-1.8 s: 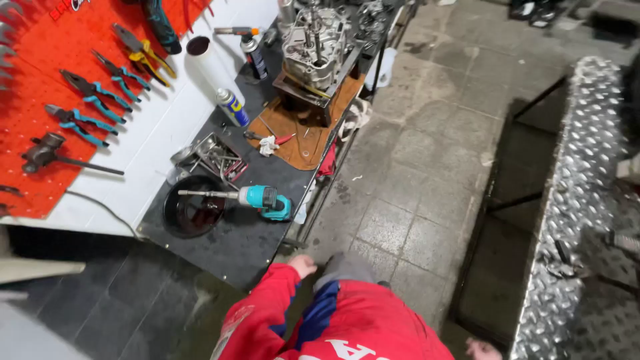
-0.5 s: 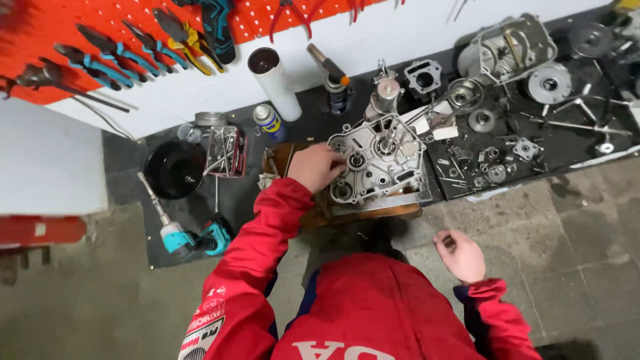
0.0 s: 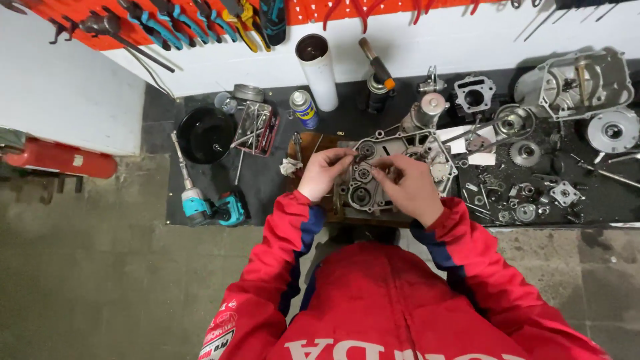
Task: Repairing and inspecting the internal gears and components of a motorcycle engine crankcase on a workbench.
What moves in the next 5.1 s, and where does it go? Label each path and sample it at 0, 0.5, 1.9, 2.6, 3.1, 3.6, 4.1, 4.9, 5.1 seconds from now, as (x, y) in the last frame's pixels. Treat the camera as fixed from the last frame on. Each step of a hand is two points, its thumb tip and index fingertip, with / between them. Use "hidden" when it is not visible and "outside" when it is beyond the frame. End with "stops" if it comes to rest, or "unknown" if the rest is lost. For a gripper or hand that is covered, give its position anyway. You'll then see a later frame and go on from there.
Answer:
right hand: (376, 174)/(376, 166) (370, 153)/(374, 155) (365, 153)/(369, 146) (364, 151)/(365, 146) (363, 151)/(367, 146) (365, 141)/(367, 134) (407, 192)/(411, 184) (414, 194)/(418, 188) (418, 192)/(423, 187)

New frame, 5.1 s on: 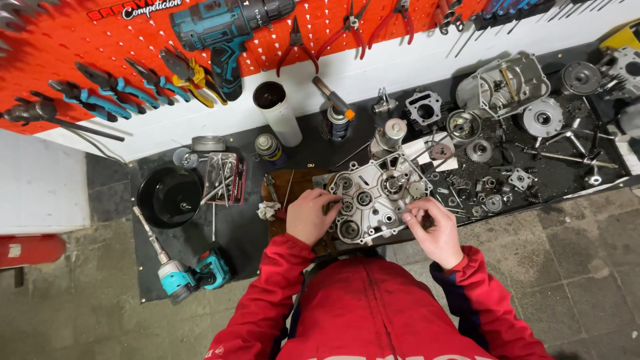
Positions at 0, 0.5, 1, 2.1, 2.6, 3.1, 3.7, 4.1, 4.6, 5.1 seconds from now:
red T-handle hex key: (283, 211) (283, 211) (283, 211) (283, 211) (283, 211) (283, 211) (283, 206) (293, 181) (326, 184) (336, 186)
left hand: (340, 205)/(338, 200) (340, 208)/(338, 201) (339, 206)/(336, 200) (333, 208)/(331, 200) (335, 213)/(332, 205) (270, 227)/(262, 218) (284, 214)/(285, 211) (293, 190)/(290, 173) (332, 191)/(328, 178) (334, 193)/(334, 177)
right hand: (406, 215)/(409, 210) (409, 215)/(412, 209) (409, 217)/(413, 211) (469, 235)/(472, 236) (457, 197)/(458, 197) (440, 203)/(443, 199) (403, 214)/(412, 211) (337, 197)/(333, 180) (340, 200)/(336, 191) (346, 201)/(345, 193)

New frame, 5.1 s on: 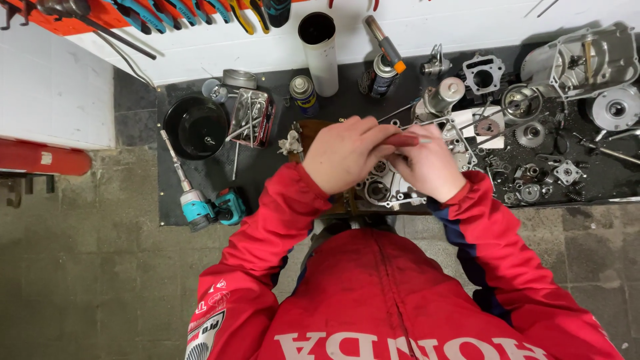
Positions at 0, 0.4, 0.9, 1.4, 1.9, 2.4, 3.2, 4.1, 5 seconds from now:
red T-handle hex key: (397, 140) (360, 137) (369, 136) (369, 133) (361, 142) (363, 130) (360, 146) (370, 123) (382, 152)
left hand: (390, 148)/(393, 130) (367, 154)/(367, 107) (374, 155)/(376, 148) (380, 159)/(384, 152) (378, 159)/(376, 151) (379, 161)/(378, 149) (375, 169)/(373, 146) stops
right hand: (392, 161)/(393, 152) (406, 170)/(377, 147) (387, 129)/(398, 124) (396, 163)/(381, 149) (396, 155)/(366, 147) (394, 148)/(360, 138) (388, 143)/(353, 130) (379, 140)/(379, 127) (397, 150)/(360, 137)

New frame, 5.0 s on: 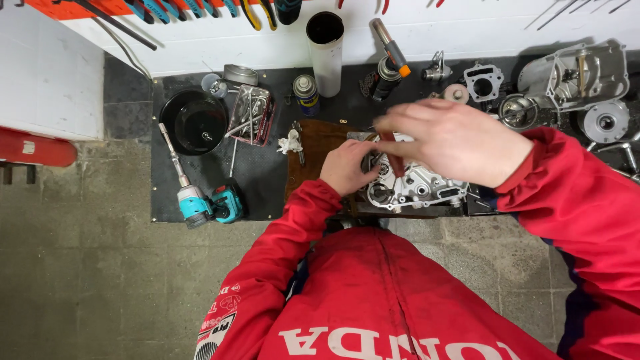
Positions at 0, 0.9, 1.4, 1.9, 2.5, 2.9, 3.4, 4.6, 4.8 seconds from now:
red T-handle hex key: (392, 155) (388, 129) (396, 114) (394, 128) (381, 126) (382, 147) (380, 132) (385, 152) (386, 158)
right hand: (410, 153)/(374, 139) (396, 140)/(396, 125) (389, 143)/(390, 127) (395, 140)/(393, 116) (388, 135)/(411, 135) (397, 153)/(371, 129) (390, 153)/(408, 145) (409, 166)/(394, 141) (407, 160)/(370, 152)

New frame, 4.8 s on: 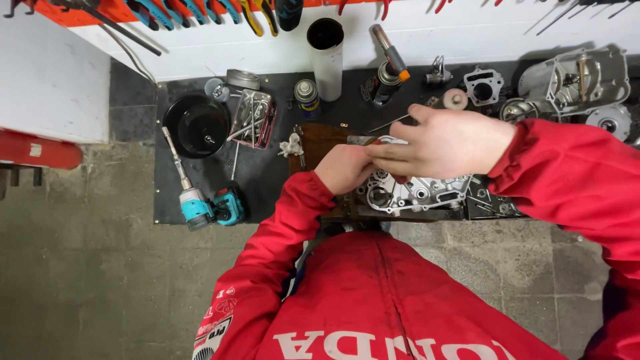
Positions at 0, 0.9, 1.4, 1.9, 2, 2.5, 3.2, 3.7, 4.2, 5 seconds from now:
red T-handle hex key: (388, 160) (389, 160) (393, 139) (380, 157) (382, 157) (391, 159) (393, 161) (396, 157) stops
left hand: (378, 168)/(383, 158) (389, 173)/(393, 161) (404, 157)/(397, 145) (389, 160)/(375, 157) (390, 161)/(375, 160) (390, 161)/(376, 160) (397, 162)/(381, 164) (407, 157)/(390, 158) (399, 157)/(385, 158) (393, 165)/(388, 157)
right hand: (410, 162)/(373, 155) (406, 206)/(412, 193) (399, 211)/(400, 197) (395, 218)/(396, 202) (395, 218)/(396, 202) (394, 217)/(395, 204) (394, 218)/(401, 209) (393, 215)/(397, 205) (392, 215)/(400, 208) (390, 210)/(399, 207)

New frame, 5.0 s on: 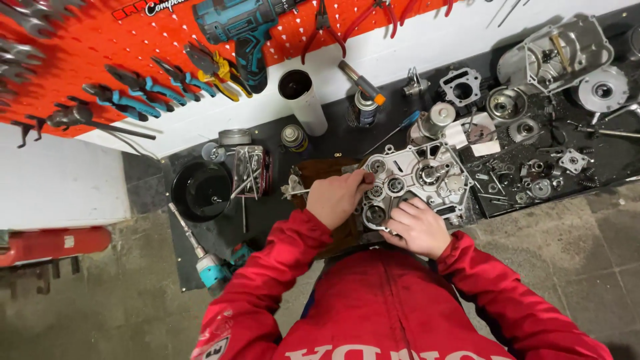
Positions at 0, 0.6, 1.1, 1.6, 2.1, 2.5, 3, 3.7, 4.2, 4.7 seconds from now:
red T-handle hex key: (364, 180) (368, 157) (381, 178) (313, 174) (308, 209) (325, 220) (330, 208) stops
left hand: (372, 188)/(367, 180) (374, 166)/(365, 159) (387, 185)/(383, 180) (315, 180)/(311, 171) (307, 216)/(307, 203) (324, 237)/(318, 227) (368, 284)/(362, 278) (378, 284)/(371, 277) (384, 291)/(378, 285) (374, 287)/(369, 280)
right hand: (383, 230)/(390, 226) (384, 233)/(388, 226) (384, 234)/(388, 226) (385, 232)/(388, 217) (487, 245)/(495, 240) (503, 191)/(507, 187) (503, 173)/(510, 169) (508, 174)/(520, 168) (506, 176)/(520, 166) (513, 173)/(518, 152)

